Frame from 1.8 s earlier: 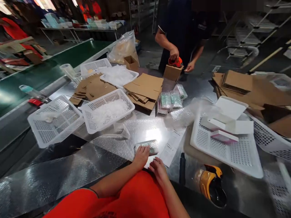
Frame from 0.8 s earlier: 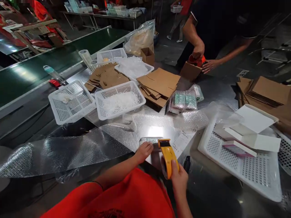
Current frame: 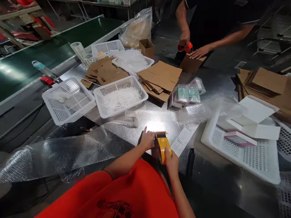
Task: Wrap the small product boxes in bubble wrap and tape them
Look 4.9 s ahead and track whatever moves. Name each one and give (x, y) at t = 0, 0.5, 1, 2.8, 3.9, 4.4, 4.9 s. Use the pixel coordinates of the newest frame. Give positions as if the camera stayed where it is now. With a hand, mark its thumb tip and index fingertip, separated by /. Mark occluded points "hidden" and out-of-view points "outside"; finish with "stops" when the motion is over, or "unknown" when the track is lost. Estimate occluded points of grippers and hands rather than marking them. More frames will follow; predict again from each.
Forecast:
small bubble-wrapped pink and green box: (155, 137) (157, 138) (157, 129) (157, 131) (151, 142) (151, 141) (153, 132)
yellow tape dispenser: (163, 147) (163, 161) (165, 144) (169, 147) hidden (167, 159) (163, 145)
left hand: (154, 144)/(155, 133) (154, 146)/(160, 132) (152, 138)/(158, 122) (161, 135)/(161, 128) (156, 142)/(155, 135) (159, 141)/(157, 140) (151, 140)/(154, 127)
right hand: (167, 146)/(165, 154) (165, 163)/(161, 168) (166, 147)/(162, 153) (166, 151)/(161, 156) unknown

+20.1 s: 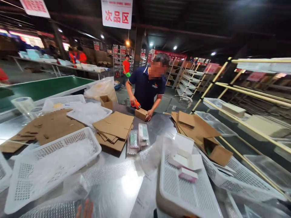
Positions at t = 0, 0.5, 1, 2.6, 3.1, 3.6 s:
long bubble wrap strip: (75, 203) (75, 203) outside (64, 210) (67, 209) (69, 200)

